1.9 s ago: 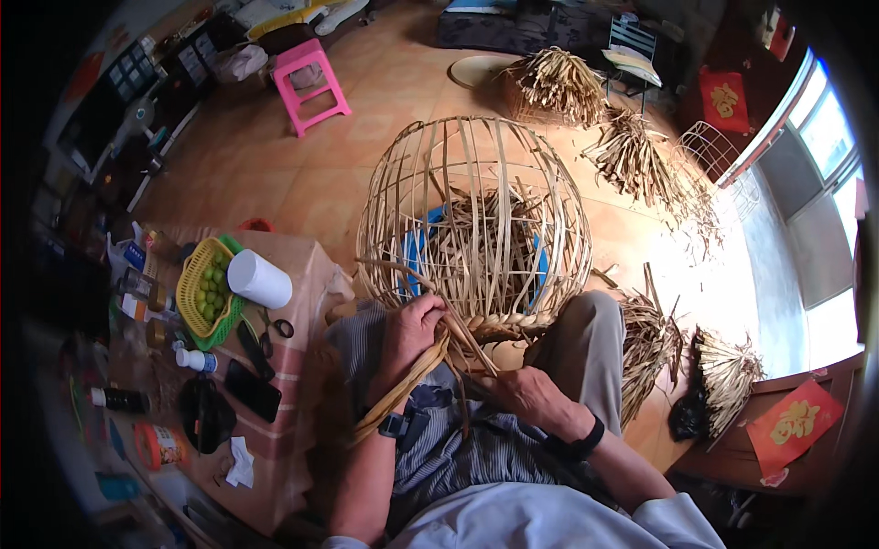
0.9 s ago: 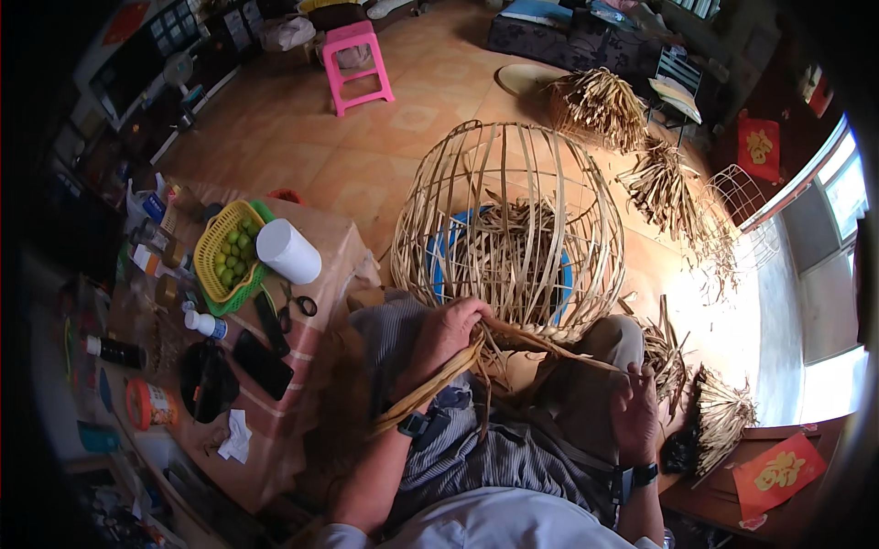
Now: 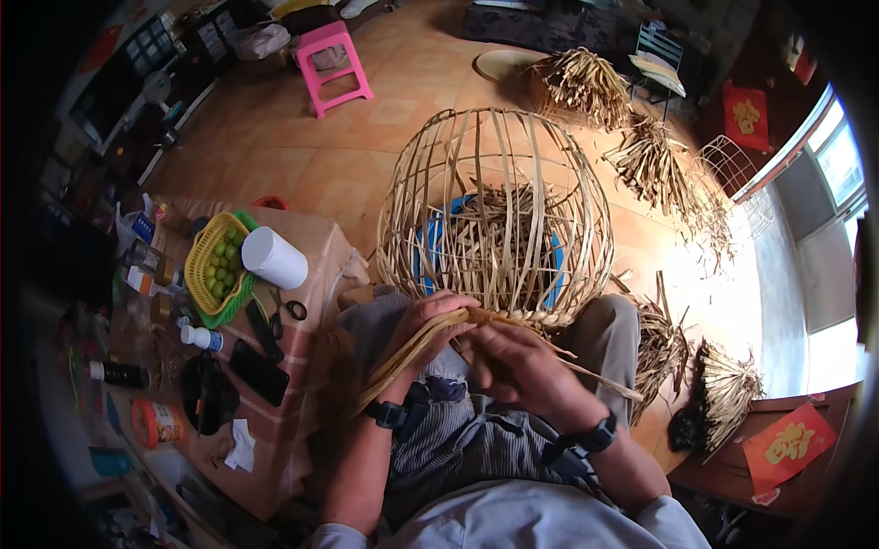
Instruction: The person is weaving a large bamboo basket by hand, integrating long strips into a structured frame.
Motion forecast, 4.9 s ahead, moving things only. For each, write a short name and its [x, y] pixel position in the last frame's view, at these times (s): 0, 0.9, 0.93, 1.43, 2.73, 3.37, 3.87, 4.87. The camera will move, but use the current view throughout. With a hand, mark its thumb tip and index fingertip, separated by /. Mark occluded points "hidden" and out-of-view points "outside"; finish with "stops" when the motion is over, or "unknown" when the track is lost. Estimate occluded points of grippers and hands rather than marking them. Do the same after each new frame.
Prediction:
bunch of long tan weaving strips: [426, 338] [440, 326] [443, 325] [442, 300] [431, 307] [439, 307] [454, 291] [477, 311]
left hand: [467, 323]/[474, 303] [460, 308]/[467, 295] [464, 306]/[471, 292] [472, 304]/[469, 291] [468, 319]/[474, 308] [470, 322]/[479, 303] [486, 292]/[478, 297] [468, 320]/[469, 303]
right hand: [495, 320]/[471, 343] [467, 310]/[473, 281] [472, 307]/[482, 278] [483, 276]/[476, 261] [482, 307]/[477, 280] [498, 323]/[506, 292] [500, 321]/[514, 309] [504, 316]/[513, 307]

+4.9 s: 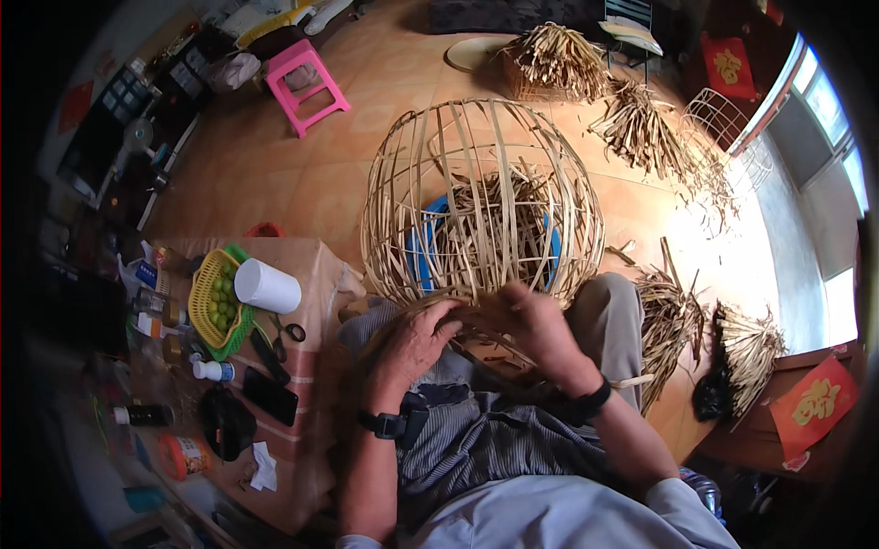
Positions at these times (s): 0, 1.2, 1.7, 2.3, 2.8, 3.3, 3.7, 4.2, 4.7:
large bamboo basket frame: [483, 209] [465, 214] [463, 213] [460, 211] [454, 214] [456, 211] [469, 210] [485, 210] [480, 210]
bunch of long tan weaving strips: [467, 310] [531, 337] [531, 308] [514, 334] [566, 309] [512, 338] [486, 318] [496, 316] [519, 306]
left hand: [459, 320]/[460, 303] [478, 308]/[474, 300] [477, 299]/[469, 295] [479, 308]/[474, 296] [478, 307]/[473, 301] [466, 314]/[466, 302] [464, 314]/[467, 302] [457, 318]/[473, 302] [456, 309]/[469, 298]
right hand: [493, 312]/[503, 301] [602, 367]/[591, 358] [592, 342]/[597, 344] [481, 308]/[497, 299] [504, 318]/[491, 302] [494, 315]/[491, 304] [509, 330]/[507, 316] [511, 318]/[522, 311] [511, 341]/[524, 324]

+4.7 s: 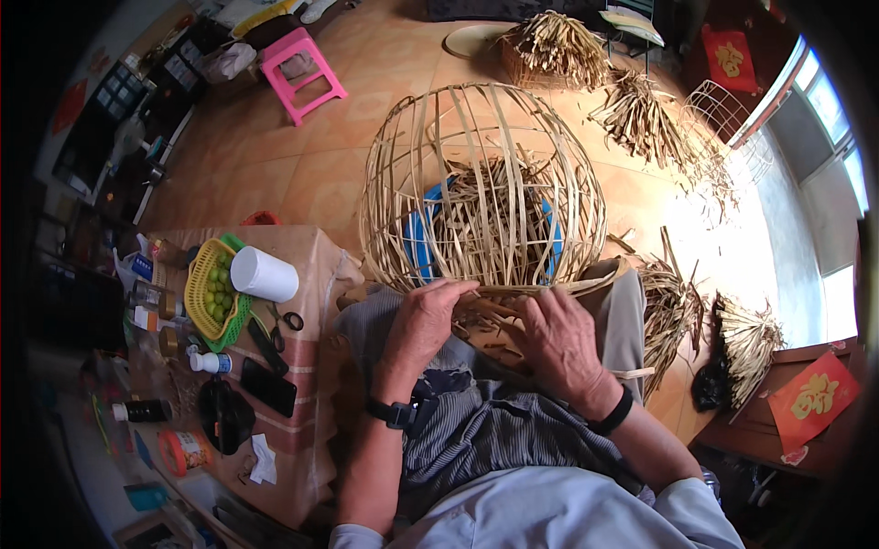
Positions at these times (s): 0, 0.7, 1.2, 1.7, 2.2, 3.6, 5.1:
large bamboo basket frame: [482, 194] [472, 193] [471, 195] [477, 194] [478, 192] [462, 192] [494, 194]
bunch of long tan weaving strips: [522, 291] [522, 296] [547, 308] [533, 245] [486, 315] [504, 328] [518, 325]
left hand: [457, 295]/[471, 284] [481, 315]/[485, 284] [492, 304]/[484, 287] [506, 323]/[480, 273] [485, 310]/[477, 284] [484, 308]/[489, 291] [487, 322]/[483, 287]
right hand: [514, 327]/[527, 310] [508, 342]/[515, 335] [501, 305]/[499, 290] [487, 261]/[486, 250] [481, 289]/[488, 284] [496, 284]/[494, 262] [508, 316]/[517, 303]

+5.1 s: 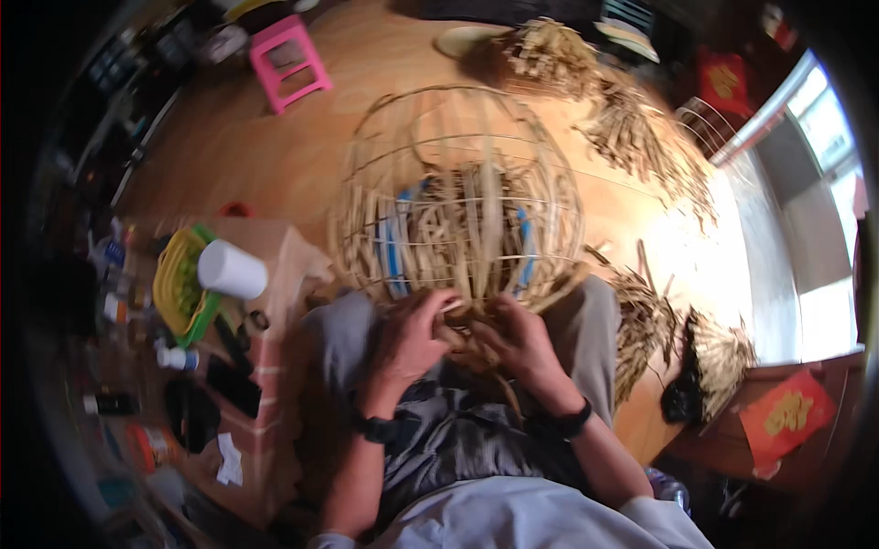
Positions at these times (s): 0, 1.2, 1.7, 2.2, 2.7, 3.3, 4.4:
large bamboo basket frame: [459, 202] [463, 207] [461, 204] [470, 204] [467, 203] [425, 202] [431, 205]
bunch of long tan weaving strips: [481, 336] [488, 328] [480, 331] [497, 322] [488, 310] [476, 300] [476, 308]
single dried tan strip: hidden hidden [600, 386] [649, 354] [605, 355] [578, 336] [587, 321]
left hand: [449, 332]/[445, 296] [380, 290]/[368, 270] [379, 291]/[366, 271] [407, 299]/[404, 283] [430, 306]/[430, 290] [446, 287]/[447, 275] [449, 304]/[449, 296]
right hand: [470, 328]/[479, 314] [625, 365]/[615, 365] [579, 410]/[584, 399] [644, 343]/[648, 333] [508, 316]/[506, 295] [481, 300]/[475, 290] [505, 308]/[501, 299]

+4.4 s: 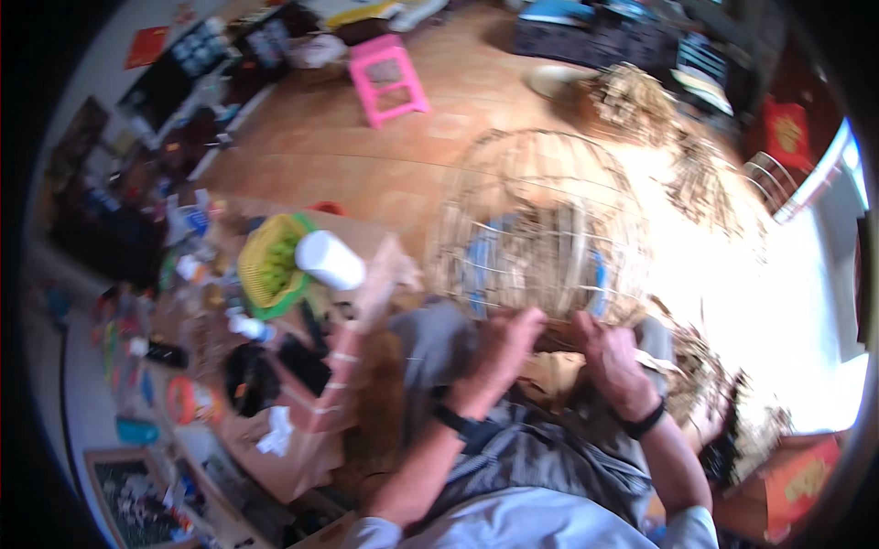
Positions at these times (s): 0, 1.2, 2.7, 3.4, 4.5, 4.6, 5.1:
bunch of long tan weaving strips: [560, 334] [563, 337] [598, 328] [599, 335] [607, 343] [594, 316] [606, 278]
left hand: [538, 325]/[540, 318] [534, 320]/[542, 313] [541, 328]/[543, 319] [536, 340]/[550, 323] [546, 322]/[545, 312] [539, 324]/[541, 315] [557, 342]/[547, 303]
right hand: [585, 338]/[583, 329] [574, 343]/[576, 325] [553, 361]/[557, 348] [544, 340]/[533, 355] [568, 352]/[573, 333] [538, 323]/[545, 308] [572, 279]/[569, 282]

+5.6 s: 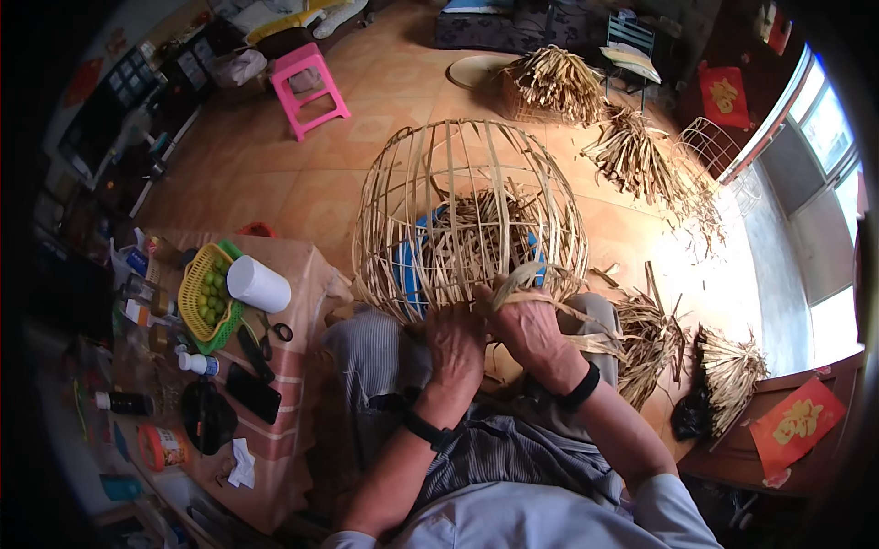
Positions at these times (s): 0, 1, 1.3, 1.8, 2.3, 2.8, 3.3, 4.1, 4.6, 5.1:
bunch of long tan weaving strips: [519, 281] [506, 277] [500, 271] [516, 286] [524, 314] [528, 317] [537, 332] [541, 320] [564, 333] [562, 311]
left hand: [481, 326]/[479, 308] [477, 328]/[486, 314] [476, 332]/[481, 318] [476, 331]/[481, 311] [478, 334]/[481, 314] [366, 315]/[367, 300] [460, 339]/[475, 325] [474, 341]/[491, 299] [489, 328]/[492, 307] [487, 322]/[486, 310]
right hand: [491, 316]/[488, 298] [485, 324]/[501, 309] [497, 323]/[513, 320] [513, 309]/[528, 296] [537, 328]/[527, 334] [554, 330]/[543, 344] [650, 320]/[635, 314] [502, 366]/[513, 350] [655, 348]/[627, 363] [500, 337]/[511, 318]

